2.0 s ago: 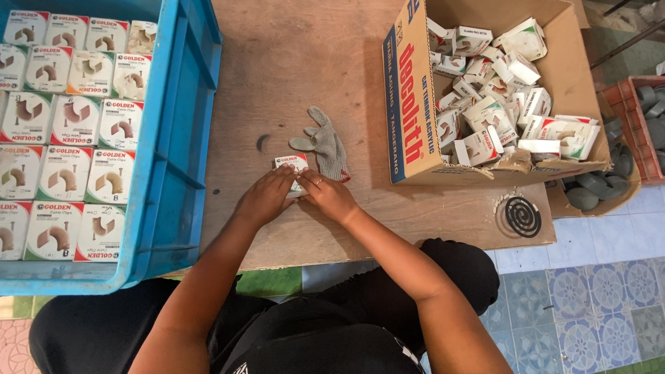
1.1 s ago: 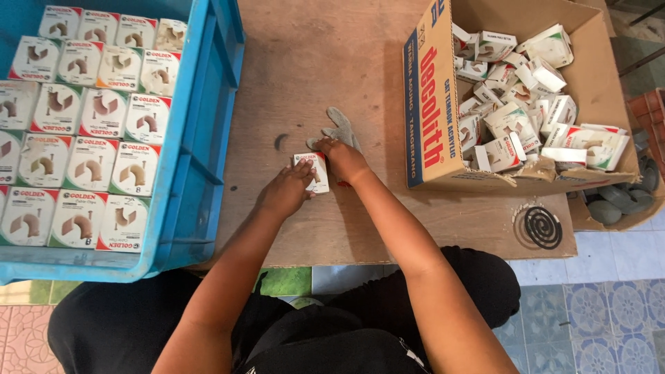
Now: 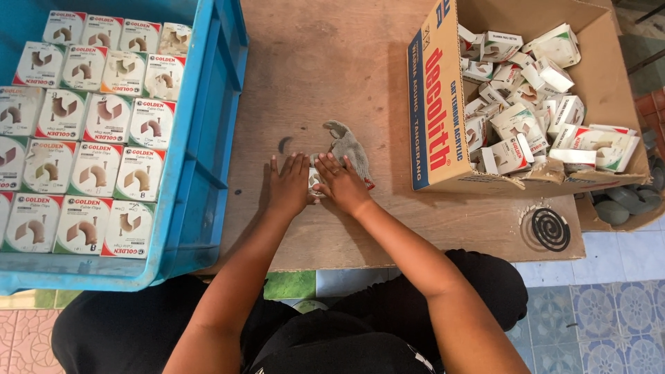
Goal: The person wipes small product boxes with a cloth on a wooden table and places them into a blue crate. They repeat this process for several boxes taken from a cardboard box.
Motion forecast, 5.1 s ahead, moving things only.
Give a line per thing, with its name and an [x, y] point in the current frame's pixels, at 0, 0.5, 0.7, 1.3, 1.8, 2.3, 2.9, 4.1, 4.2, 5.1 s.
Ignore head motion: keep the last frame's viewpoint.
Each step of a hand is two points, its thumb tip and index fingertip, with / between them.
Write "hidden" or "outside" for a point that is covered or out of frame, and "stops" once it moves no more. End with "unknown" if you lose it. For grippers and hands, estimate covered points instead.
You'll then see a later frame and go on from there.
left hand: [315, 200]/[307, 158] [311, 198]/[305, 158] [310, 199]/[306, 158] [307, 201]/[301, 145] [304, 202]/[297, 148] [308, 203]/[301, 149] [311, 208]/[304, 151] [306, 201]/[310, 148] [306, 207]/[306, 150] [306, 202]/[306, 155]
right hand: [313, 187]/[315, 163] [303, 199]/[316, 169] [304, 198]/[315, 169] [298, 209]/[304, 175] [295, 200]/[302, 170] [306, 214]/[307, 183] [336, 220]/[323, 192] [305, 196]/[307, 174] [306, 182]/[308, 160] [308, 194]/[312, 165]

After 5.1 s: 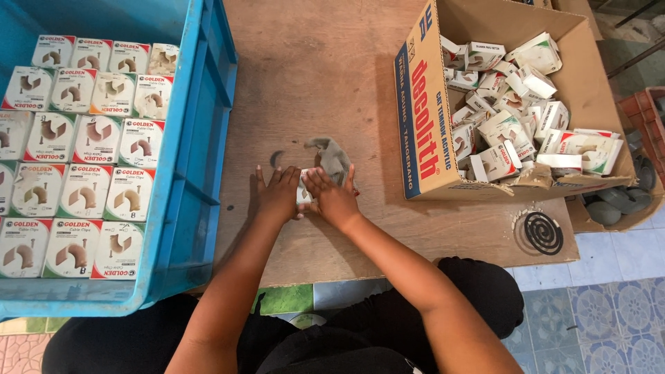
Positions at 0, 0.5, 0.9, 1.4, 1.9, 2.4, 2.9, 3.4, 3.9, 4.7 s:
right hand: [300, 207]/[304, 178] [296, 222]/[304, 193] [300, 231]/[307, 195] [296, 224]/[304, 189] [318, 228]/[308, 203] [316, 232]/[303, 208] [323, 230]/[311, 207] [304, 229]/[299, 203] [288, 213]/[292, 188] [297, 197]/[302, 174]

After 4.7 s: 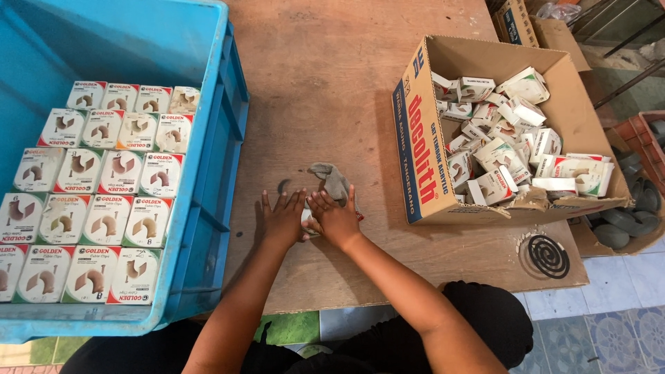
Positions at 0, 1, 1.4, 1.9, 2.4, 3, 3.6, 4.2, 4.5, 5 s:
grey knit glove used as a wiping cloth: [336, 184] [338, 187] [336, 200] [337, 202] [339, 199] [338, 190] [334, 188] [337, 198] [337, 196] [333, 193]
right hand: [303, 222]/[308, 200] [304, 233]/[311, 206] [305, 259]/[312, 226] [302, 265]/[313, 226] [296, 250]/[313, 219] [295, 235]/[302, 203] [297, 233]/[299, 209] [311, 263]/[316, 226] [303, 247]/[305, 218] [299, 238]/[304, 214]

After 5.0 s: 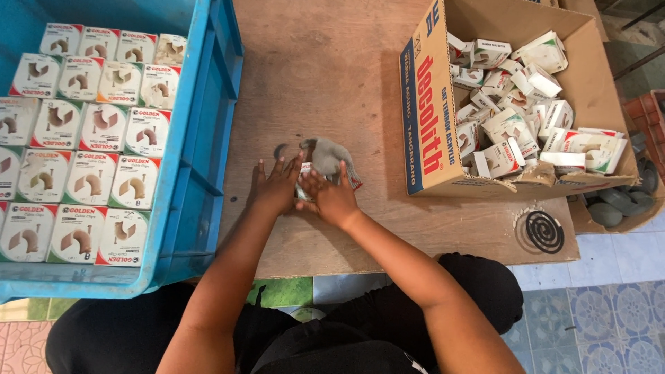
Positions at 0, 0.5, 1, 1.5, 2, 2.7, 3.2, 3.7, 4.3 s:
small white Golden cable clips box: [306, 182] [308, 184] [309, 182] [313, 183] [314, 185] [314, 171] [312, 174] [311, 187] [313, 188]
grey knit glove used as a wiping cloth: [331, 159] [330, 167] [335, 160] [336, 144] [335, 142] [335, 146] [339, 154] [335, 163] [333, 162]
left hand: [303, 207]/[300, 154] [307, 214]/[300, 152] [308, 203]/[299, 154] [307, 204]/[303, 155] [309, 207]/[302, 161] [312, 182]/[310, 168] [307, 181]/[308, 174] [309, 210]/[312, 187] [311, 209]/[308, 179]
right hand: [295, 204]/[300, 179] [316, 228]/[305, 199] [322, 221]/[313, 195] [313, 189]/[319, 156] [318, 214]/[314, 163] [318, 193]/[318, 164] [323, 183]/[317, 175] [328, 200]/[327, 172] [323, 197]/[319, 179]

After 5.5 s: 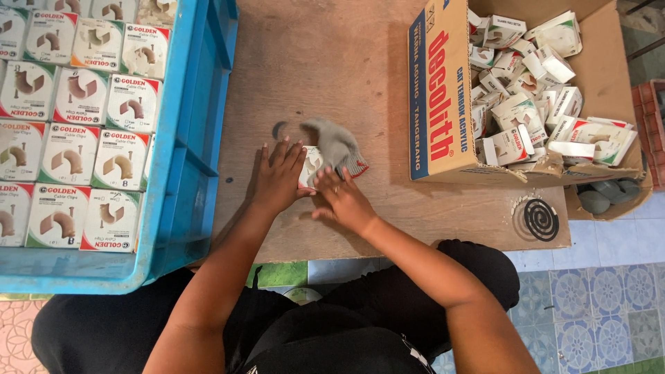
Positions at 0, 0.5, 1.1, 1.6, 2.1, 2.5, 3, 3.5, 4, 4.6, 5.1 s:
grey knit glove used as a wiping cloth: [338, 145] [341, 138] [329, 148] [327, 148] [332, 141] [332, 139] [335, 143] [336, 143] [335, 154] [326, 144] [328, 128]
left hand: [313, 194]/[304, 150] [305, 196]/[304, 152] [302, 199]/[303, 152] [304, 200]/[303, 148] [300, 197]/[299, 134] [298, 198]/[303, 138] [303, 199]/[303, 141] [302, 198]/[302, 142] [304, 201]/[302, 140] [300, 196]/[298, 140] [303, 200]/[301, 146]
right hand: [310, 218]/[314, 180] [300, 184]/[310, 153] [299, 214]/[298, 184] [304, 214]/[298, 187] [291, 199]/[298, 170] [291, 195]/[298, 167] [301, 200]/[313, 168] [299, 201]/[311, 170] [306, 219]/[311, 188] [298, 202]/[300, 176] [309, 171]/[312, 142]

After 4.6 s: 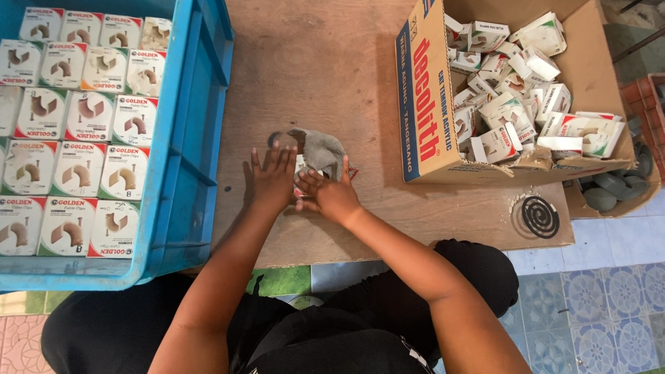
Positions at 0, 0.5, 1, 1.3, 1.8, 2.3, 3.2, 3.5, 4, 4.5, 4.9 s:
small white Golden cable clips box: [304, 177] [309, 176] [310, 180] [311, 169] [309, 160] [286, 115] outside [146, 5] [154, 26] [164, 38] [166, 42]
grey knit glove used as a wiping cloth: [324, 152] [326, 136] [329, 164] [329, 164] [329, 164] [329, 164] [329, 164] [329, 164] hidden hidden hidden
left hand: [298, 201]/[294, 147] [301, 204]/[298, 153] [298, 205]/[302, 160] [298, 202]/[299, 150] [298, 202]/[292, 138] [266, 165]/[264, 86] [102, 15]/outside [135, 31]/outside [135, 41]/outside [149, 50]/[146, 18] [155, 52]/[148, 22]
right hand: [295, 206]/[297, 181] [305, 176]/[307, 149] [316, 208]/[314, 160] [322, 203]/[315, 146] [329, 203]/[314, 128] [302, 163]/[293, 85] [130, 8]/outside [171, 30]/outside [163, 25]/outside [171, 28]/[163, 11] [178, 36]/[168, 22]

